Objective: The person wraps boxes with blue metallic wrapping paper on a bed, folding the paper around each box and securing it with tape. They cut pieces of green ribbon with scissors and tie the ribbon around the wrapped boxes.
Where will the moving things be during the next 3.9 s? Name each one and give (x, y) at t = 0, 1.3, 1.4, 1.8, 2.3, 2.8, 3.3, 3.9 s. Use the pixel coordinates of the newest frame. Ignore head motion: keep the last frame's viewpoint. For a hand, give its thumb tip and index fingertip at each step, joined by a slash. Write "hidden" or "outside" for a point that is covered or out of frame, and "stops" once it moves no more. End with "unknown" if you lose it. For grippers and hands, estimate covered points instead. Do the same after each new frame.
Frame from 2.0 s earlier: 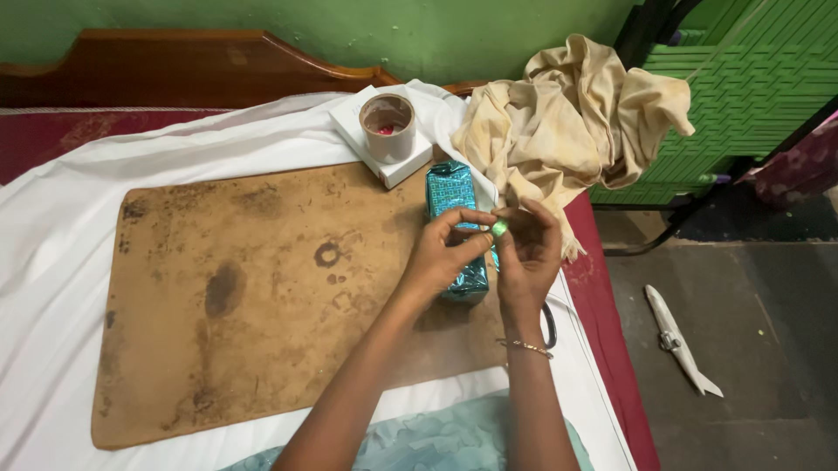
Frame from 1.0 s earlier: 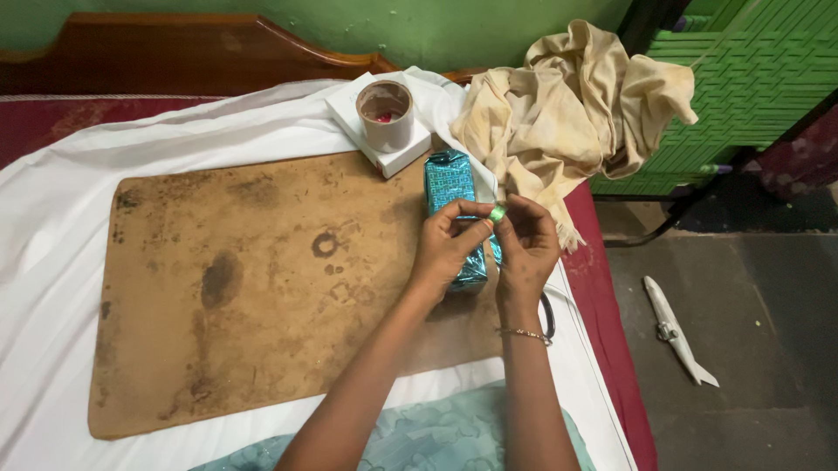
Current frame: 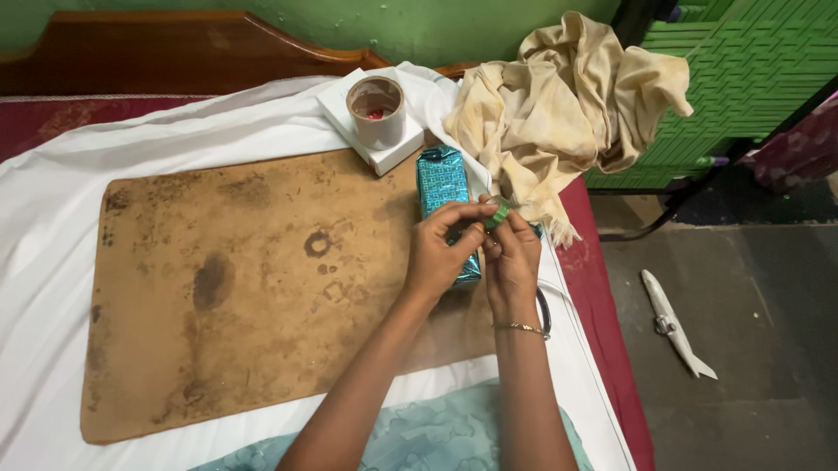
left hand: (480, 228)/(491, 210) (487, 227)/(481, 223) (485, 226)/(480, 224) (479, 216)/(482, 205) (494, 227)/(492, 202) (498, 231)/(498, 206) (485, 235)/(494, 211) (312, 255)/(315, 233)
right hand: (497, 211)/(490, 200) (505, 228)/(499, 202) (499, 226)/(493, 205) (490, 208)/(489, 187) (505, 226)/(503, 195) (504, 221)/(505, 197) (497, 222)/(499, 200) (502, 216)/(504, 194)

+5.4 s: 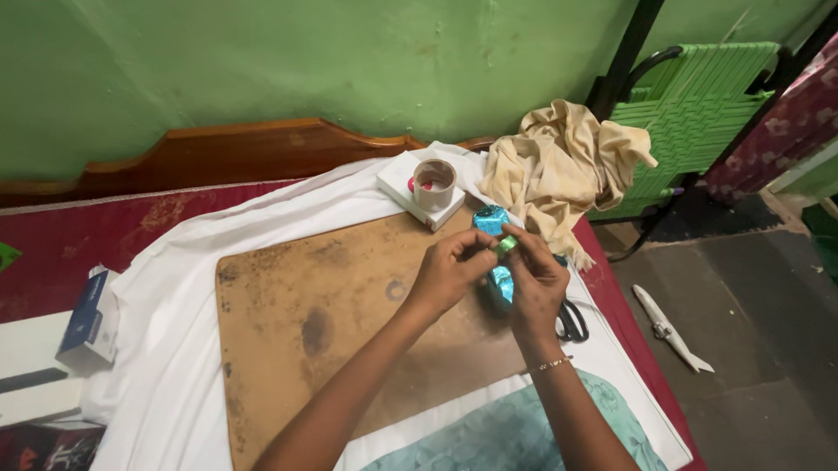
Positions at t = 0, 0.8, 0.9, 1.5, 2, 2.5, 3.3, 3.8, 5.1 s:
small green tape roll: (505, 245) (519, 258) (525, 259) (552, 262) (588, 250) (590, 246) (588, 238) (560, 235) (511, 155)
large black scissors: (570, 315) (570, 315) (570, 315) (570, 315) (570, 315) (570, 315) (570, 315) (559, 297) (564, 284)
left hand: (493, 255)/(497, 252) (498, 266)/(510, 269) (510, 269)/(512, 274) (538, 273)/(541, 271) (565, 251)/(562, 249) (576, 254)/(566, 247) (565, 237)/(562, 240) (549, 237)/(546, 243) (496, 163)/(498, 167)
right hand: (507, 249)/(506, 227) (519, 257)/(516, 238) (523, 260)/(522, 239) (551, 263)/(553, 241) (592, 254)/(603, 235) (598, 251)/(607, 233) (594, 244)/(595, 228) (559, 288)/(561, 286) (633, 311)/(573, 324)

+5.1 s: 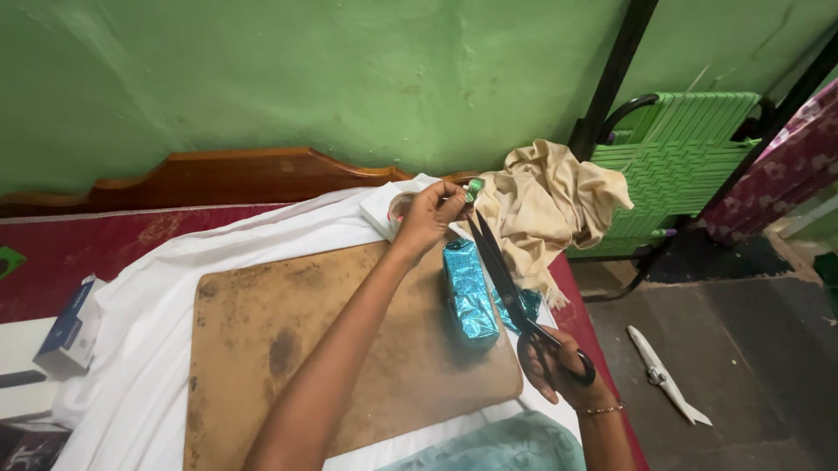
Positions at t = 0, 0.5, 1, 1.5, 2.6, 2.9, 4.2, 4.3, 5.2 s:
box wrapped in blue metallic paper: (469, 296) (469, 296) (469, 296) (469, 296) (469, 296) (469, 296) (416, 272) (417, 269) (415, 265)
small green tape roll: (474, 187) (488, 196) (485, 204) (455, 239) (290, 377) stops
large black scissors: (519, 314) (526, 306) (522, 321) (522, 315) (480, 348) stops
piece of clear tape: hidden hidden hidden hidden (433, 282) (435, 286) (467, 282) (468, 282) (461, 286)
left hand: (462, 194)/(465, 198) (473, 205)/(472, 205) (470, 214)/(468, 213) (443, 243)/(444, 249) (426, 280)/(430, 279) (431, 284)/(433, 285) (434, 255)/(428, 244) (438, 250)/(427, 231) (429, 235)/(434, 234)
right hand: (582, 344)/(530, 355) (581, 334)/(534, 345) (563, 346)/(532, 359) (515, 339)/(528, 349) (451, 283)/(438, 279) (446, 284)/(437, 282) (474, 274)/(474, 277) (475, 278)/(474, 280) (468, 282)/(467, 283)

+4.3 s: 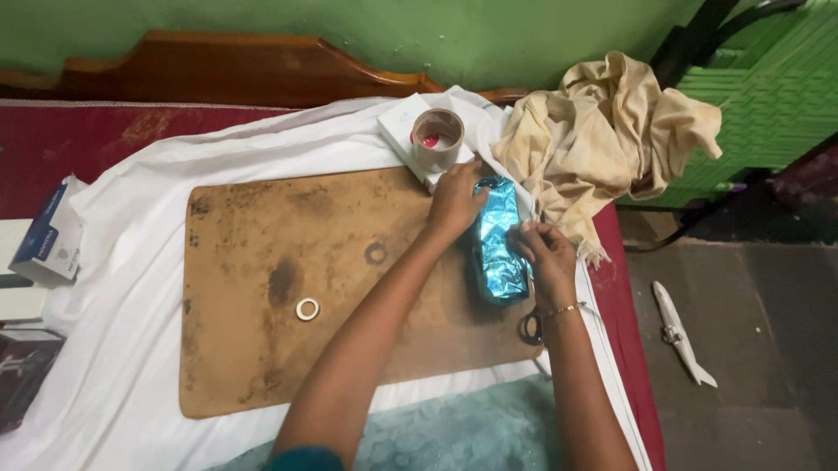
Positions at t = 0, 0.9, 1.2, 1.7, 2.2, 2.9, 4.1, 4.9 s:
piece of clear tape: (516, 230) (508, 234) (506, 229) (507, 231) (510, 229) (493, 196) (491, 171) (482, 188)
left hand: (487, 188)/(477, 162) (477, 168)/(483, 167) (478, 164)/(473, 164) (490, 190)/(485, 185) (495, 223)/(491, 201) (495, 231)/(486, 203) (482, 214)/(475, 188) (476, 206)/(475, 190)
right hand: (526, 227)/(524, 228) (517, 230)/(515, 231) (516, 232)/(515, 232) (517, 229)/(514, 230) (521, 228)/(519, 229) (496, 198)/(499, 191) (502, 164)/(502, 160) (491, 186)/(493, 182)

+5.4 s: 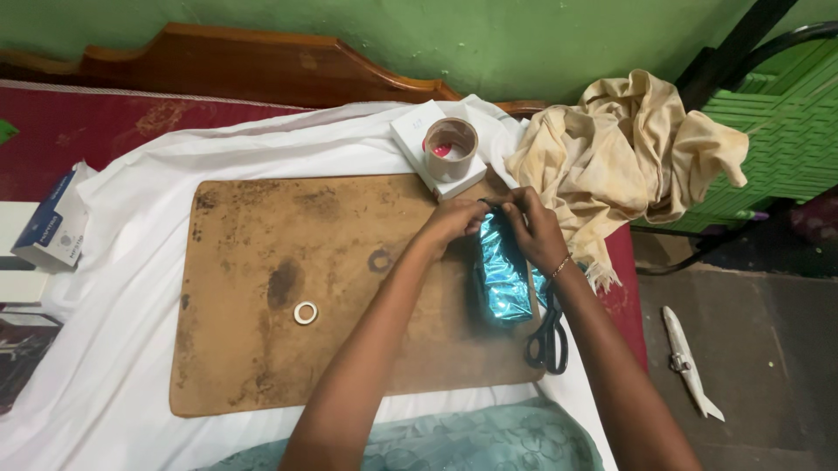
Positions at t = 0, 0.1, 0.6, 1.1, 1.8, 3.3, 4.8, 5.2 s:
box wrapped in blue metallic paper: (501, 266) (500, 265) (500, 265) (501, 266) (499, 265) (454, 278) (419, 277) (388, 269)
left hand: (486, 206)/(485, 220) (486, 215)/(492, 217) (490, 200)/(474, 194) (485, 213)/(495, 208) (489, 220)/(497, 207) (413, 251)/(439, 260) (443, 331)/(397, 320) (397, 308)/(356, 295)
right hand: (507, 205)/(511, 199) (505, 207)/(509, 200) (495, 233)/(493, 217) (521, 214)/(519, 209) (498, 225)/(497, 213) (444, 269)/(464, 248) (459, 252)/(466, 235) (442, 251)/(466, 231)

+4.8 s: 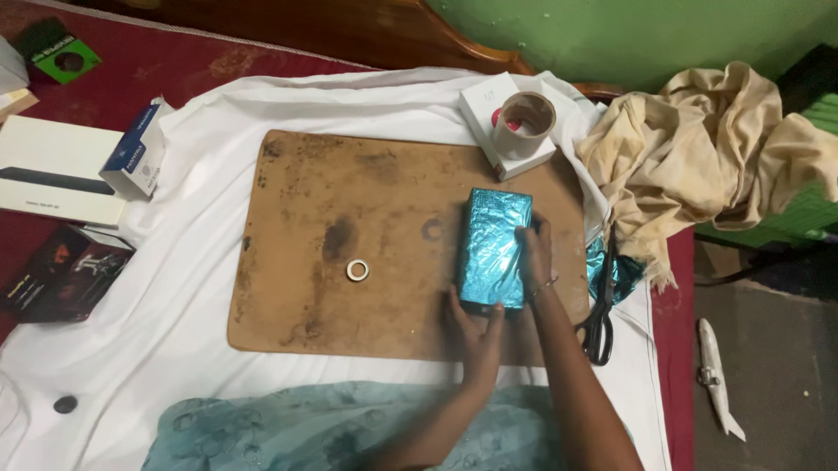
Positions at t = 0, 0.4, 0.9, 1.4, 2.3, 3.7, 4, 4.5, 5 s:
box wrapped in blue metallic paper: (495, 249) (468, 236) (445, 231) (384, 194) (270, 177) (233, 209) stops
left hand: (499, 305)/(452, 287) (459, 276)/(416, 257) (422, 257)/(391, 240) (343, 196)/(325, 185) (252, 196)/(216, 176) (176, 254)/(132, 241) (51, 417)/outside unknown
right hand: (521, 229)/(530, 213) (503, 226)/(529, 208) (506, 202)/(511, 192) (466, 190)/(464, 176) (349, 180)/(360, 177) (328, 197)/(362, 184) (229, 252)/(261, 211) (84, 372)/(103, 301) (70, 395)/(77, 340)

